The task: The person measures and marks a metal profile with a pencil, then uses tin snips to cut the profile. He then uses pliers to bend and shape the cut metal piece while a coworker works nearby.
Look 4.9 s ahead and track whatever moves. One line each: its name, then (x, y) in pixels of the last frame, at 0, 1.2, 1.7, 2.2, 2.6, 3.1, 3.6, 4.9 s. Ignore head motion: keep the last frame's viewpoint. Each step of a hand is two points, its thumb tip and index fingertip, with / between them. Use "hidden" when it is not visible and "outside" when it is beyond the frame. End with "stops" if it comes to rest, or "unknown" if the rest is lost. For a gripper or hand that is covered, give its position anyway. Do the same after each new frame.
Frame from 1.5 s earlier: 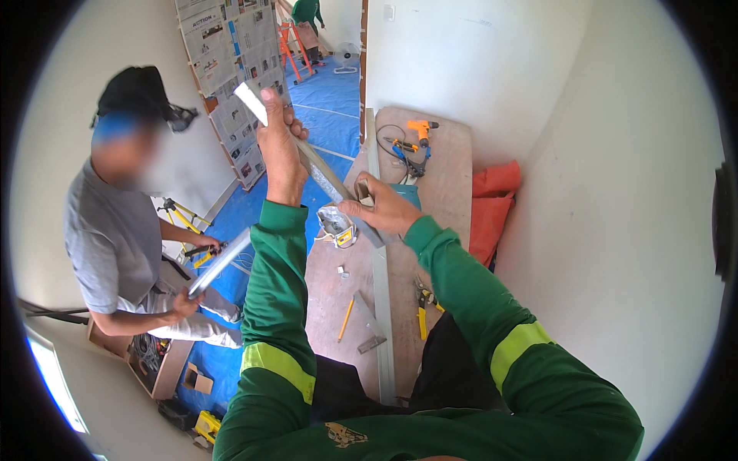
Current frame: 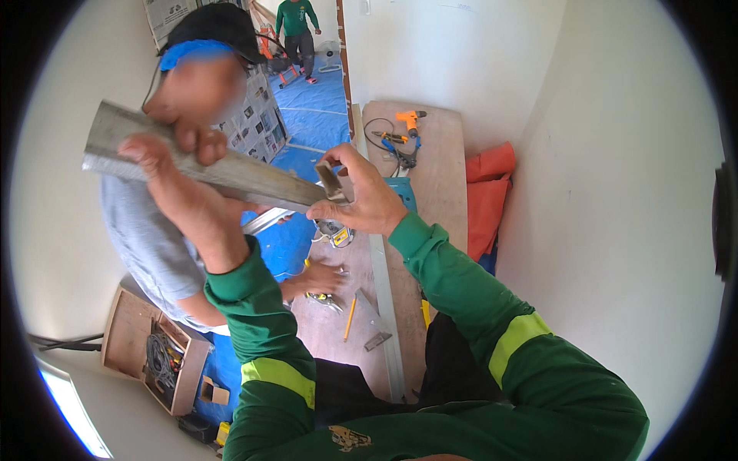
long grey metal channel piece: (225, 171) (229, 173) (242, 172) (249, 165) (235, 160) (238, 156) (195, 208) (210, 190)
short grey metal channel offcut: (331, 181) (345, 144) (363, 126) (391, 116) (393, 118) (400, 121) (418, 151) (396, 181)
left hand: (118, 150)/(178, 110) (96, 187)/(140, 152) (102, 182)/(134, 158) (120, 154)/(143, 153) (135, 137)/(150, 146) (115, 159)/(135, 141) (143, 140)/(149, 128) (165, 128)/(178, 130)
right hand: (312, 214)/(327, 168) (344, 165)/(337, 159) (360, 142)/(350, 137) (387, 123)/(376, 119) (401, 118)/(383, 113) (413, 117)/(395, 114) (413, 136)/(412, 137) (389, 180)/(391, 174)

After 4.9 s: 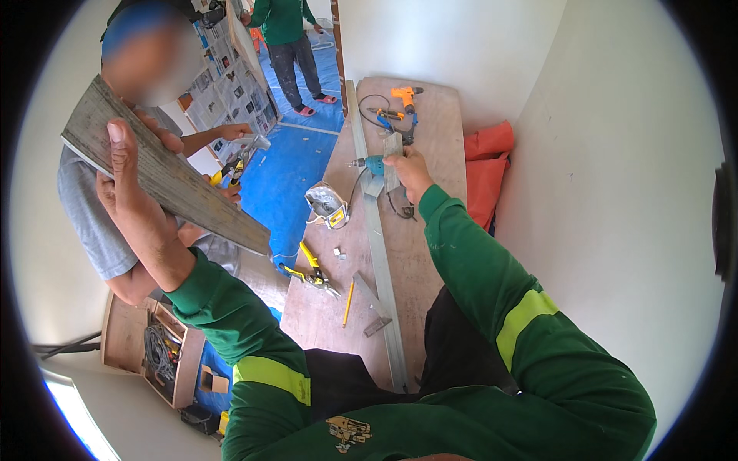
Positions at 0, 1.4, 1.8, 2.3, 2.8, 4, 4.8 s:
long grey metal channel piece: (175, 184) (161, 190) (161, 186) (162, 189) (176, 184) stops
short grey metal channel offcut: (392, 160) (374, 176) (364, 159) (355, 158) (359, 157) (372, 162) (373, 159)
left hand: (118, 120)/(139, 120) (108, 123)/(128, 103) (104, 127)/(124, 105) (107, 132)/(126, 108) (125, 124)/(142, 104) (127, 119)/(148, 96) (123, 120)/(143, 93)
right hand: (385, 159)/(386, 152) (371, 158)/(373, 155) (356, 154)/(360, 154) (349, 150)/(352, 149) (353, 150)/(356, 150) (366, 154)/(368, 153) (366, 152)/(367, 151)

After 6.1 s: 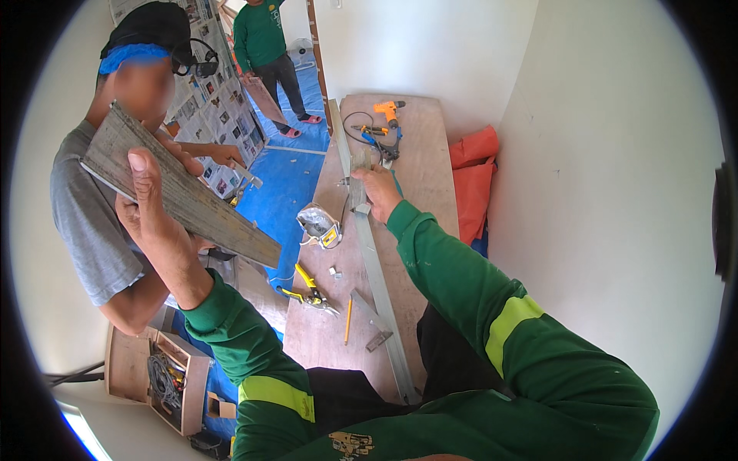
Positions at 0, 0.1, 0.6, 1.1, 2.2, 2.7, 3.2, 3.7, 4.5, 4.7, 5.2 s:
long grey metal channel piece: (187, 199) (186, 200) (186, 199) (190, 198) (152, 215) (158, 216) (203, 252) (212, 242) (271, 225) (324, 232) (352, 345)
short grey metal channel offcut: (359, 182) (358, 182) (356, 179) (357, 179) (419, 252) (416, 244) (403, 273) stops
left hand: (140, 145)/(155, 119) (138, 145)/(154, 119) (137, 148)/(155, 119) (137, 147)/(158, 118) (82, 191)/(109, 140) (87, 185)/(122, 134) (101, 192)/(163, 132) (124, 186)/(202, 129) (255, 148)/(295, 126) (358, 167)/(362, 180) (385, 325)/(376, 327)
right hand: (352, 172)/(354, 171) (352, 172)/(354, 172) (350, 173)/(351, 171) (349, 172)/(350, 171) (412, 242)/(418, 241) (417, 240)/(420, 241) (407, 239)/(412, 238) (403, 238)/(412, 240) (395, 240)/(403, 238) (394, 239)/(402, 238) (395, 233)/(403, 234)

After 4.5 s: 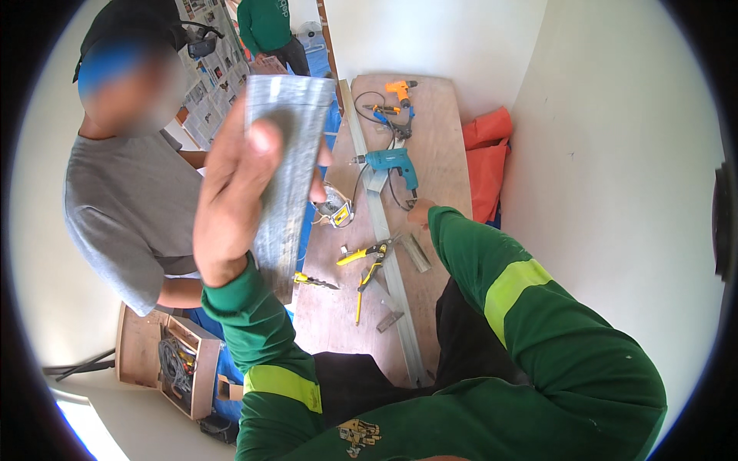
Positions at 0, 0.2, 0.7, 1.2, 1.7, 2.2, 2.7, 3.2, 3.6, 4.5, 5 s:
long grey metal channel piece: (283, 190) (333, 209) (363, 322) (362, 317) stops
left hand: (267, 113)/(307, 96) (370, 141)/(374, 155) (396, 305)/(387, 307) (390, 295)/(380, 289) (364, 273)/(356, 267) (354, 262)/(346, 255) (355, 268)/(347, 261) (353, 264)/(347, 259) (345, 266)/(337, 262) stops

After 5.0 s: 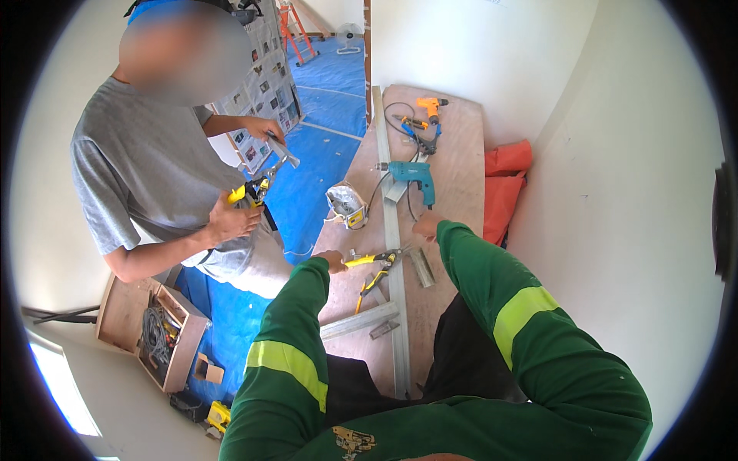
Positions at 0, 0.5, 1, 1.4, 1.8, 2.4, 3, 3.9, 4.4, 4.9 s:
left hand: (348, 269)/(340, 264) (348, 271)/(340, 266) (348, 270)/(341, 263) (348, 270)/(341, 264) (347, 271)/(339, 266) (340, 278)/(332, 274) (339, 277)/(333, 272) (336, 273)/(333, 267) (326, 271)/(315, 254) (315, 267)/(304, 256)
right hand: (412, 230)/(421, 231) (412, 229)/(420, 227) (414, 230)/(423, 230) (416, 229)/(423, 230) (413, 229)/(420, 231) (395, 228)/(399, 228) (387, 230)/(391, 229) stops

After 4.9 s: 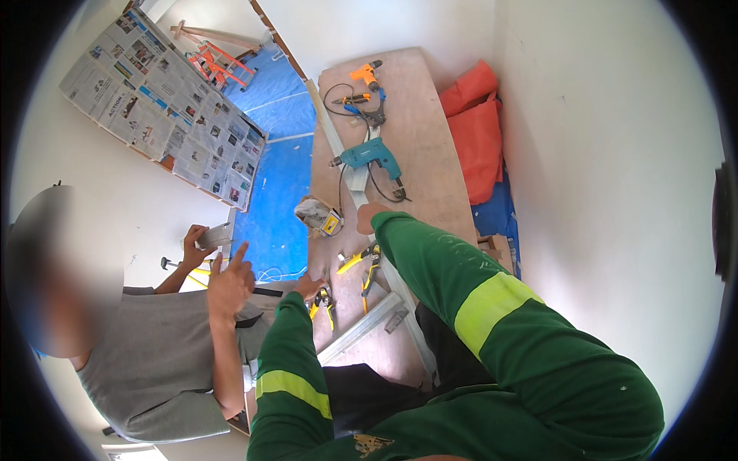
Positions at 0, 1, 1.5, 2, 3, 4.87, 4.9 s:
left hand: (323, 279)/(311, 272) (325, 281)/(307, 273) (327, 280)/(306, 272) (329, 279)/(307, 269) (329, 279)/(306, 269) (346, 255)/(327, 246) (349, 258)/(332, 249)
right hand: (363, 224)/(365, 221) (364, 226)/(366, 221) (364, 226)/(366, 221) (363, 226)/(365, 222) (363, 225)/(364, 223) (378, 260)/(386, 253) (383, 268)/(390, 260)

